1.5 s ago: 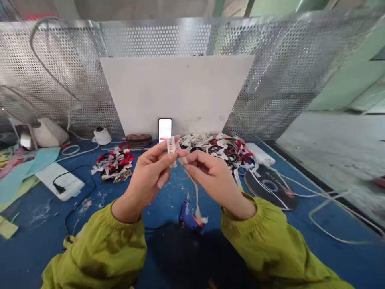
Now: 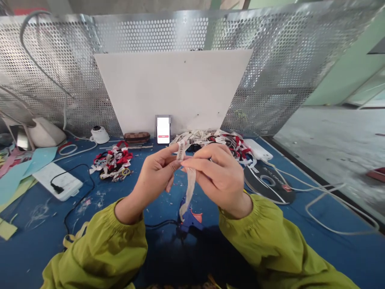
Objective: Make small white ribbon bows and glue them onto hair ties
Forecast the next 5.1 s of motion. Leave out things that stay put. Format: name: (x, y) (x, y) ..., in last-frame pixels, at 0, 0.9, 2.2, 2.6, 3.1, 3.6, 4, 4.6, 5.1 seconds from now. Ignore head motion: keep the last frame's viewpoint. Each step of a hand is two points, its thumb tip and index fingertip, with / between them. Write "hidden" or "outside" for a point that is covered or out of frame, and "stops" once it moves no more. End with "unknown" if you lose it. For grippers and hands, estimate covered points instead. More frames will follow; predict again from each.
white printed ribbon: (188, 167) (194, 169) (187, 166) (188, 168) (191, 162) (173, 147) (168, 145) (175, 150) (186, 158)
left hand: (185, 160)/(186, 143) (192, 170)/(200, 150) (190, 171)/(200, 156) (191, 174)/(202, 160) (189, 173)/(201, 160) (174, 151)/(180, 135) (171, 144)/(170, 128) (180, 151)/(177, 135) (182, 160)/(185, 145)
right hand: (190, 163)/(181, 167) (192, 155)/(189, 160) (207, 146)/(201, 136) (189, 155)/(181, 157) (198, 150)/(188, 148) (190, 152)/(186, 151) (180, 161)/(178, 165) (181, 161)/(178, 162) (188, 156)/(187, 154)

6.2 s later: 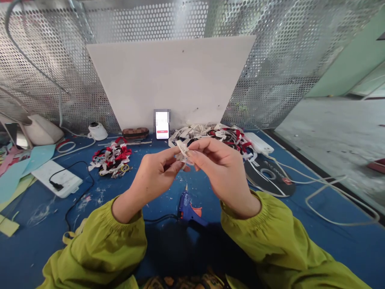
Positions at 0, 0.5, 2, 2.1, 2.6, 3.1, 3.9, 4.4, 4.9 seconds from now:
white printed ribbon: (183, 153) (183, 160) (184, 163) (185, 163) (185, 162) (181, 148) (184, 151) (185, 152) (194, 156)
left hand: (181, 163)/(191, 155) (177, 164)/(185, 151) (181, 167)/(192, 156) (188, 166)/(195, 154) (193, 168)/(198, 148) (183, 154)/(184, 139) (188, 162)/(192, 150) (182, 164)/(190, 150) (185, 171)/(198, 158)
right hand: (189, 151)/(189, 152) (193, 167)/(195, 172) (189, 155)/(192, 144) (202, 143)/(197, 134) (182, 158)/(183, 162) (208, 145)/(207, 151) (189, 159)/(180, 162) (186, 156)/(184, 159) (188, 165)/(183, 136)

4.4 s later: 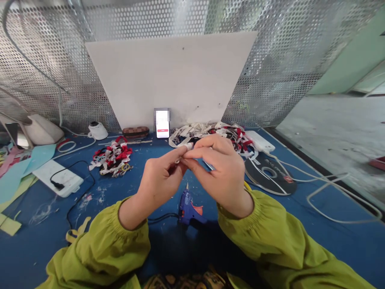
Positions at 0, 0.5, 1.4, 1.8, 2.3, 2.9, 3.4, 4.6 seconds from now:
white printed ribbon: (185, 151) (195, 155) (190, 161) (193, 163) (179, 147) (180, 149) (178, 149) (183, 157)
left hand: (182, 163)/(191, 148) (186, 170)/(199, 156) (190, 163)/(199, 150) (196, 167)/(203, 154) (180, 150)/(185, 136) (182, 151)/(187, 136) (178, 151)/(182, 136) (172, 137)/(189, 151)
right hand: (187, 154)/(185, 157) (189, 163)/(184, 134) (180, 159)/(185, 169) (180, 161)/(184, 164) (188, 151)/(192, 159) (185, 152)/(182, 155) (184, 155)/(188, 165) (191, 143)/(196, 159)

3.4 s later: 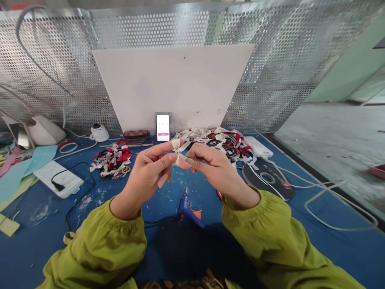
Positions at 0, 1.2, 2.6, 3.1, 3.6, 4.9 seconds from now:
white printed ribbon: (179, 153) (183, 161) (180, 157) (181, 156) (177, 168) (184, 163)
left hand: (179, 155)/(183, 141) (173, 141)/(189, 155) (184, 157)/(186, 152) (181, 154)/(187, 149) (180, 153)/(183, 158) (191, 161)/(187, 168)
right hand: (184, 159)/(188, 169) (191, 147)/(196, 163) (182, 155)/(179, 150) (187, 150)/(187, 158) (179, 165)/(180, 174) (184, 152)/(191, 161)

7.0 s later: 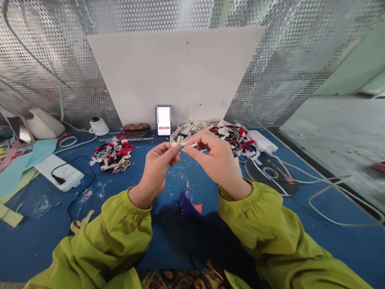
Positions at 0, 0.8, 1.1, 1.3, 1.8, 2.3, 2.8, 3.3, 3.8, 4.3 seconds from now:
left hand: (183, 145)/(178, 154) (181, 153)/(179, 154) (183, 152)/(180, 153) (181, 155)/(181, 152) (181, 151)/(179, 154) (179, 151)/(179, 150) (180, 145)/(177, 146) (180, 147)/(175, 150) (180, 141)/(178, 151) (182, 143)/(184, 147)
right hand: (185, 148)/(188, 150) (182, 149)/(179, 155) (184, 145)/(182, 150) (184, 145)/(185, 144) (185, 145)/(186, 146) (179, 144)/(186, 147) (182, 147)/(181, 146) (185, 146)/(180, 148) (182, 147)/(182, 147) (181, 152)/(181, 153)

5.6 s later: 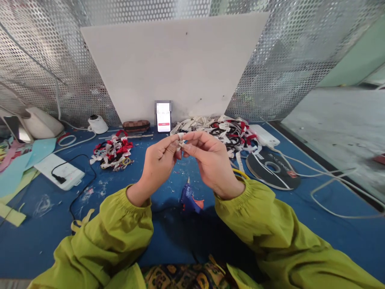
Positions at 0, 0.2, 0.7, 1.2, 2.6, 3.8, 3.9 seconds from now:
white printed ribbon: (181, 141) (180, 141) (179, 140) (182, 140) (181, 142) (179, 154) (179, 155)
left hand: (182, 139)/(188, 141) (180, 139)/(188, 138) (178, 137)/(187, 133) (184, 143)/(188, 135) (178, 141)/(189, 135) (177, 151)/(190, 151) (177, 153)/(190, 156)
right hand: (183, 145)/(185, 138) (183, 146)/(185, 138) (181, 143)/(184, 144) (186, 141)/(188, 147) (185, 140)/(186, 145) stops

